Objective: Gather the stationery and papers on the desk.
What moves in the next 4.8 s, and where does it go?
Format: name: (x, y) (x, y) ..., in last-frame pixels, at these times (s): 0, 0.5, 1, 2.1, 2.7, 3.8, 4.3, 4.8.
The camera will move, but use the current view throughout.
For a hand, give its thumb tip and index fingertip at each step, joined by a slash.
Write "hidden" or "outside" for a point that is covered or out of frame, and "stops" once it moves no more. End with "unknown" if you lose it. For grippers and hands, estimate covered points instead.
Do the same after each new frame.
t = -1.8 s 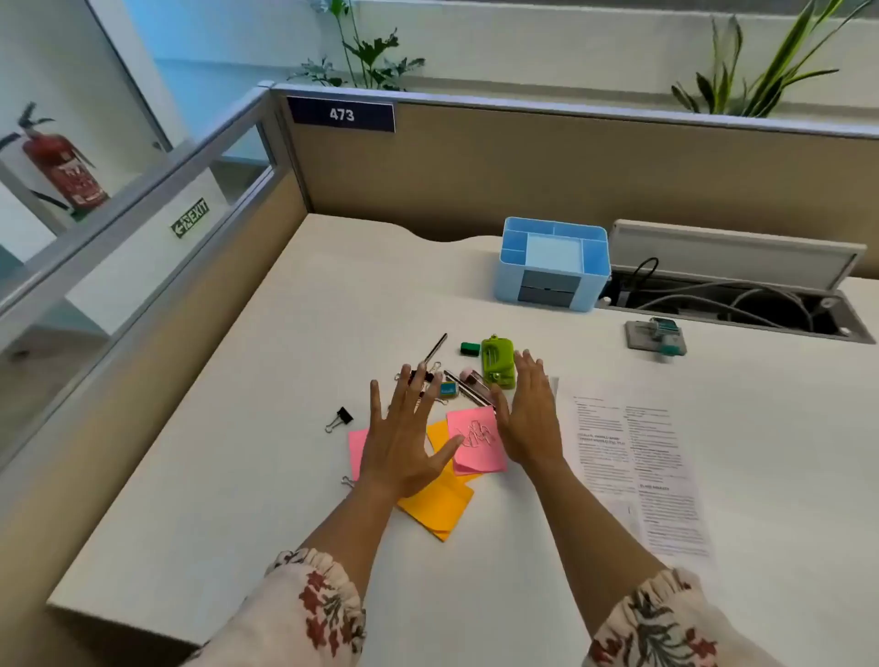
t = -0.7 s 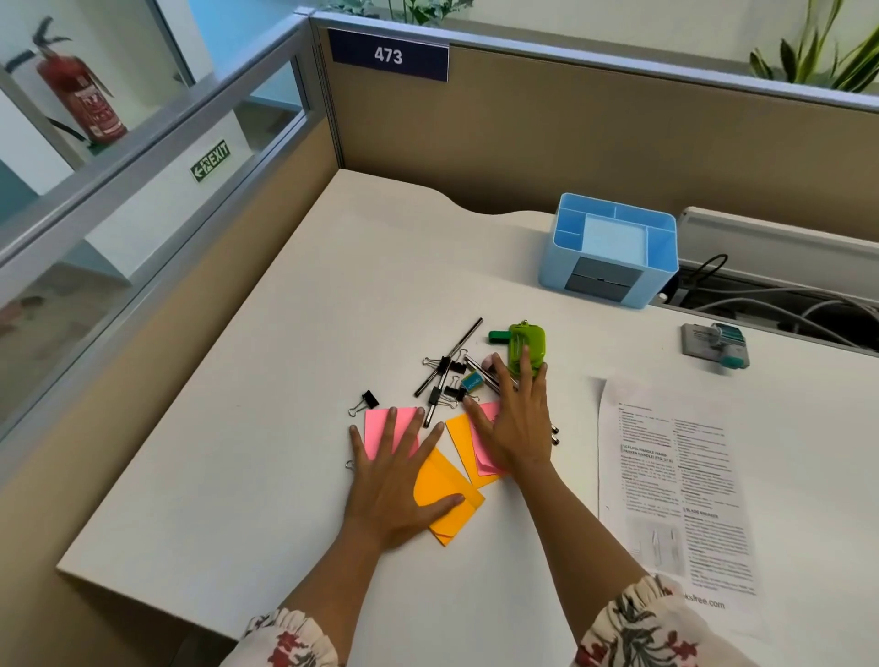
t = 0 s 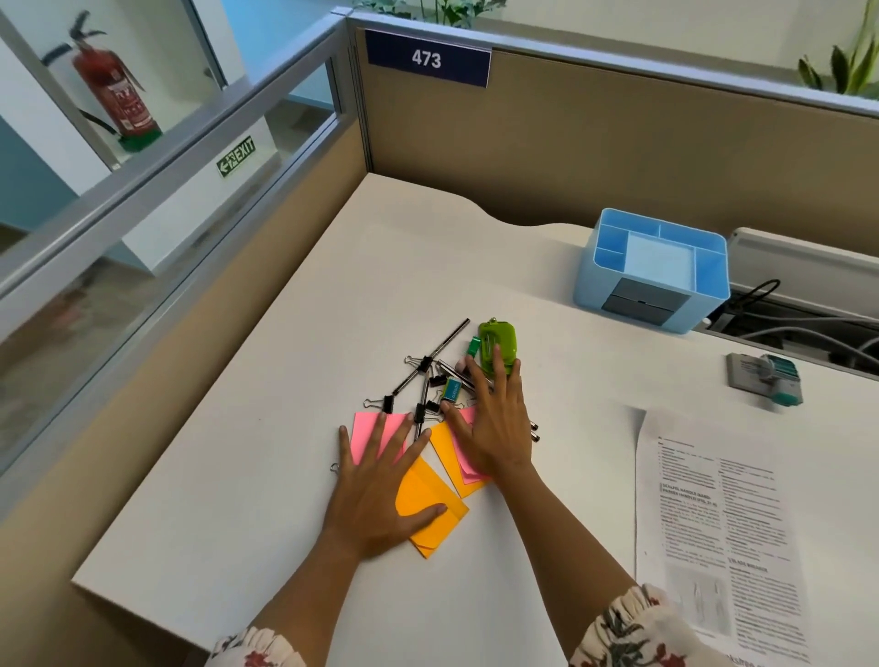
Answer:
printed paper sheets: (722, 536) (722, 536) (722, 536) (722, 536) (681, 532) (629, 512) (625, 511) (633, 524)
green hole punch: (497, 345) (469, 339) (464, 343) stops
pink sticky notes with paper clips: (470, 443) (444, 440) (439, 447) (439, 428) stops
plain pink sticky note pad: (378, 437) (361, 437) (359, 440) (366, 447) stops
orange sticky note pad: (429, 506) (414, 505) (410, 509) (397, 500) stops
orange sticky notes: (450, 457) (425, 452) (421, 461) stops
dark striped pencil: (431, 358) (418, 348) (416, 346) (409, 341) stops
short dark pencil: (422, 406) (398, 397) (392, 396) (399, 416) stops
small green eraser: (474, 348) (452, 345) (442, 348) stops
small teal and yellow box: (452, 391) (426, 387) (420, 395) stops
left hand: (443, 503)/(425, 429) (428, 493)/(402, 422) (421, 485)/(398, 423) (571, 502)/(571, 428) (597, 560)/(588, 457) (592, 597)/(585, 467) (583, 593)/(583, 463) (646, 549)/(609, 429)
right hand: (444, 399)/(471, 357) (418, 397)/(444, 354) (413, 407)/(433, 362) (675, 497)/(718, 460) (667, 532)/(695, 497) (664, 523)/(674, 488) (688, 554)/(692, 515) (729, 538)/(745, 506)

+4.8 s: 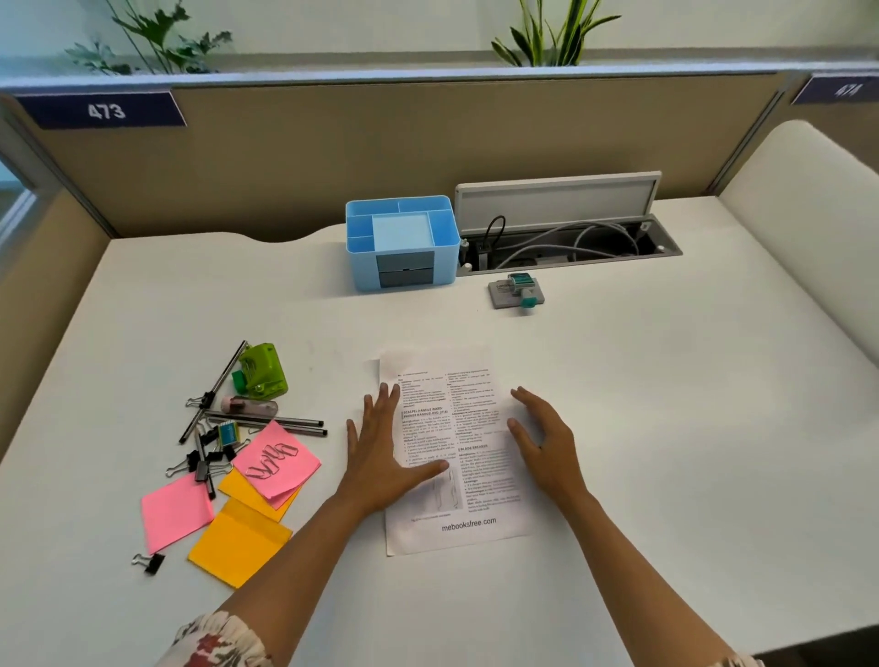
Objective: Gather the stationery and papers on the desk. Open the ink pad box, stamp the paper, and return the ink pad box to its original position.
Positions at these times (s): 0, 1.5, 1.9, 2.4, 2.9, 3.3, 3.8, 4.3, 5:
teal rubber stamp: (523, 287) (524, 285) (542, 279) (542, 270) (553, 262) (538, 256) (537, 286) (540, 273) (538, 238)
left hand: (448, 462)/(395, 383) (508, 304)/(490, 272) (506, 302)/(492, 277) (506, 298)/(493, 276) (506, 298)/(493, 276) (507, 300)/(494, 278) (506, 302)/(494, 278) (507, 296)/(490, 274) (506, 294)/(481, 260)
right hand: (511, 422)/(514, 392) (520, 292)/(535, 290) (552, 286)/(548, 295) (552, 274)/(544, 286) (550, 273)/(541, 279) (519, 277)/(539, 270) (526, 302)/(527, 279) (530, 289)/(528, 270) (521, 248)/(531, 243)

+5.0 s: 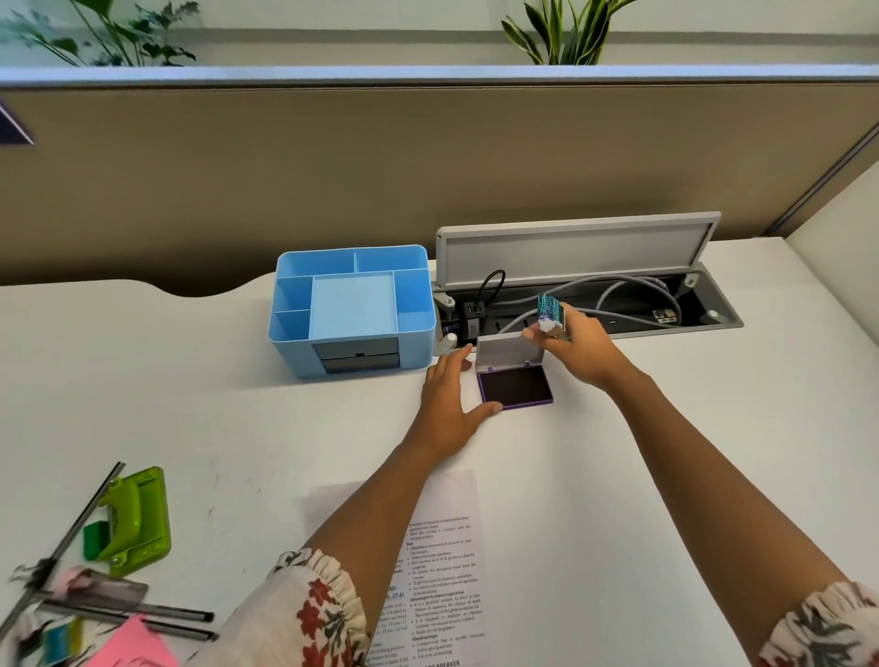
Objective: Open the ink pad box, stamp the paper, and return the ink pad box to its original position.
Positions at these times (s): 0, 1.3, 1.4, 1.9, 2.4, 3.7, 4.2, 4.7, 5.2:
printed paper sheets: (412, 580) (412, 580) (412, 580) (412, 580) (412, 580) (412, 580) (412, 580) (422, 563) (426, 536)
teal rubber stamp: (549, 314) (519, 383) (517, 382) (516, 383) (515, 385) (534, 430) (517, 557) outside outside
left hand: (501, 398)/(468, 342) (500, 399)/(468, 344) (500, 400)/(468, 345) (500, 400)/(472, 352) (500, 402)/(477, 358) (485, 456)/(448, 381) (445, 561)/(406, 458) outside/(376, 600) outside
right hand: (525, 331)/(539, 316) (515, 376)/(516, 366) (514, 381)/(512, 365) (511, 381)/(514, 367) (520, 388)/(516, 374) (551, 421)/(548, 424) (542, 547)/(538, 553) outside outside

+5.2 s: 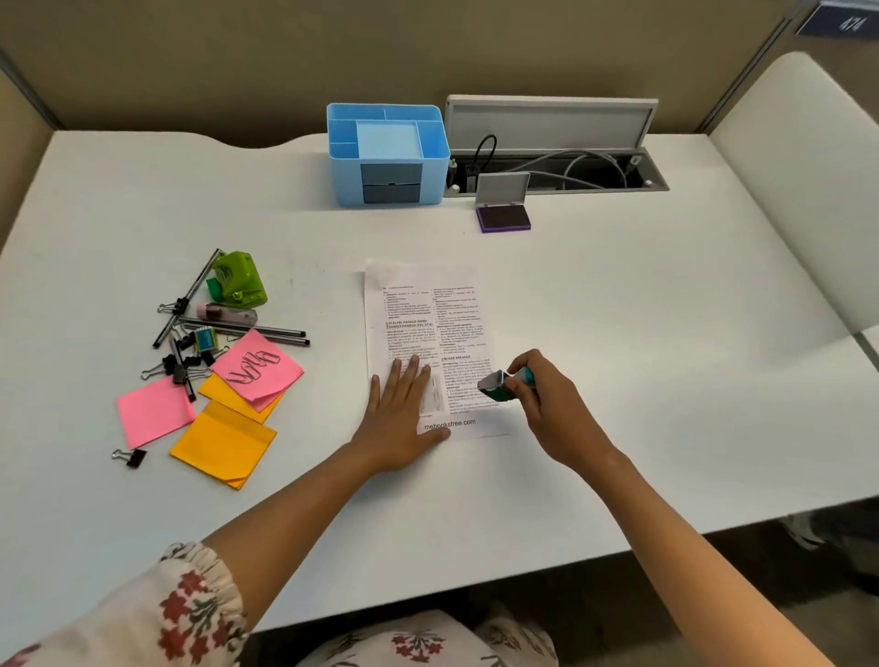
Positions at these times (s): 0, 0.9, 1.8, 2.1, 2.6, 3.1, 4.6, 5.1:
teal rubber stamp: (501, 384) (485, 411) (480, 416) (481, 415) (493, 407) (566, 392) (553, 250) (540, 245)
left hand: (448, 425)/(424, 361) (449, 418)/(424, 356) (450, 418)/(424, 357) (448, 419)/(424, 356) (448, 418)/(425, 356) (450, 421)/(424, 358) (499, 247)/(481, 195) (501, 233)/(492, 165)
right hand: (513, 377)/(512, 380) (488, 408)/(492, 410) (487, 410)/(487, 418) (487, 411)/(487, 414) (503, 397)/(507, 404) (589, 387)/(577, 391) (565, 259)/(560, 255) (552, 253)/(548, 249)

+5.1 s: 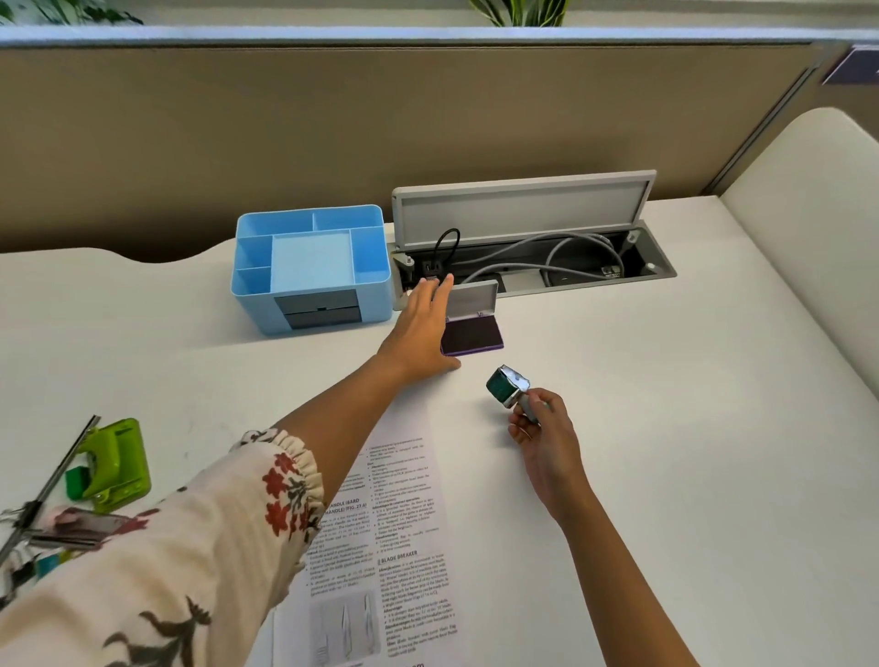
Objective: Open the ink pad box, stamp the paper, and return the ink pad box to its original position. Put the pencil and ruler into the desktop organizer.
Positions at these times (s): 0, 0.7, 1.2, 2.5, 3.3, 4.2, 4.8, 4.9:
teal rubber stamp: (511, 389) (496, 347) (473, 327) stops
dark striped pencil: (113, 540) (113, 540) (113, 540) (113, 540) (113, 540) (120, 557) (177, 557) (176, 544)
dark striped pencil: (112, 552) (112, 552) (112, 552) (112, 552) (112, 552) (127, 558) (170, 568) (173, 554)
left hand: (463, 362)/(448, 277) (445, 360)/(454, 348) (440, 364)/(461, 344) (352, 457)/(341, 408) (146, 588)/(162, 538) (126, 602)/(164, 596) (189, 606)/(210, 593) (188, 591)/(209, 582)
right hand: (527, 400)/(520, 395) (499, 361)/(513, 363) (467, 347)/(487, 339) (400, 436)/(423, 417) (325, 504)/(337, 494) (301, 518)/(300, 516) (202, 503)/(200, 497) (193, 494)/(199, 476)

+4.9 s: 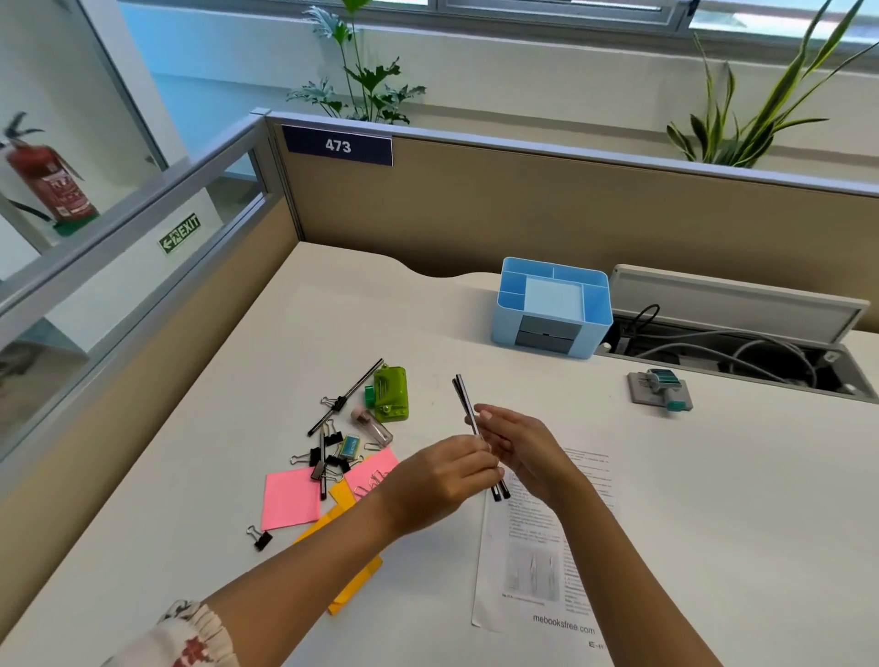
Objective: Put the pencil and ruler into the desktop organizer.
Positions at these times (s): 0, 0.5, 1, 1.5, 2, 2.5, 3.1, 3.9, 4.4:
dark striped pencil: (345, 397) (345, 397) (345, 397) (345, 397) (345, 397) (345, 397) (345, 397) (357, 383) (424, 357)
dark striped pencil: (481, 436) (516, 361) (543, 274) (494, 287) stops
dark striped pencil: (478, 441) (459, 374) (451, 370) (465, 377) (468, 364) (531, 290) (514, 286) (495, 290) (495, 290)
left hand: (490, 465)/(496, 468) (465, 391)/(473, 383) (416, 364)/(412, 364) (432, 379)/(425, 382) (439, 377)/(444, 378) (440, 368)/(441, 373) (436, 371)/(430, 373) (349, 384)/(345, 387) (412, 368)/(412, 366)
right hand: (482, 414)/(473, 409) (524, 352)/(512, 343) (547, 276)/(548, 272) (517, 290)/(518, 281) (513, 300)/(490, 310) (561, 266)/(555, 272) (506, 276)/(510, 271) (508, 323)/(516, 312) (463, 345)/(464, 339)

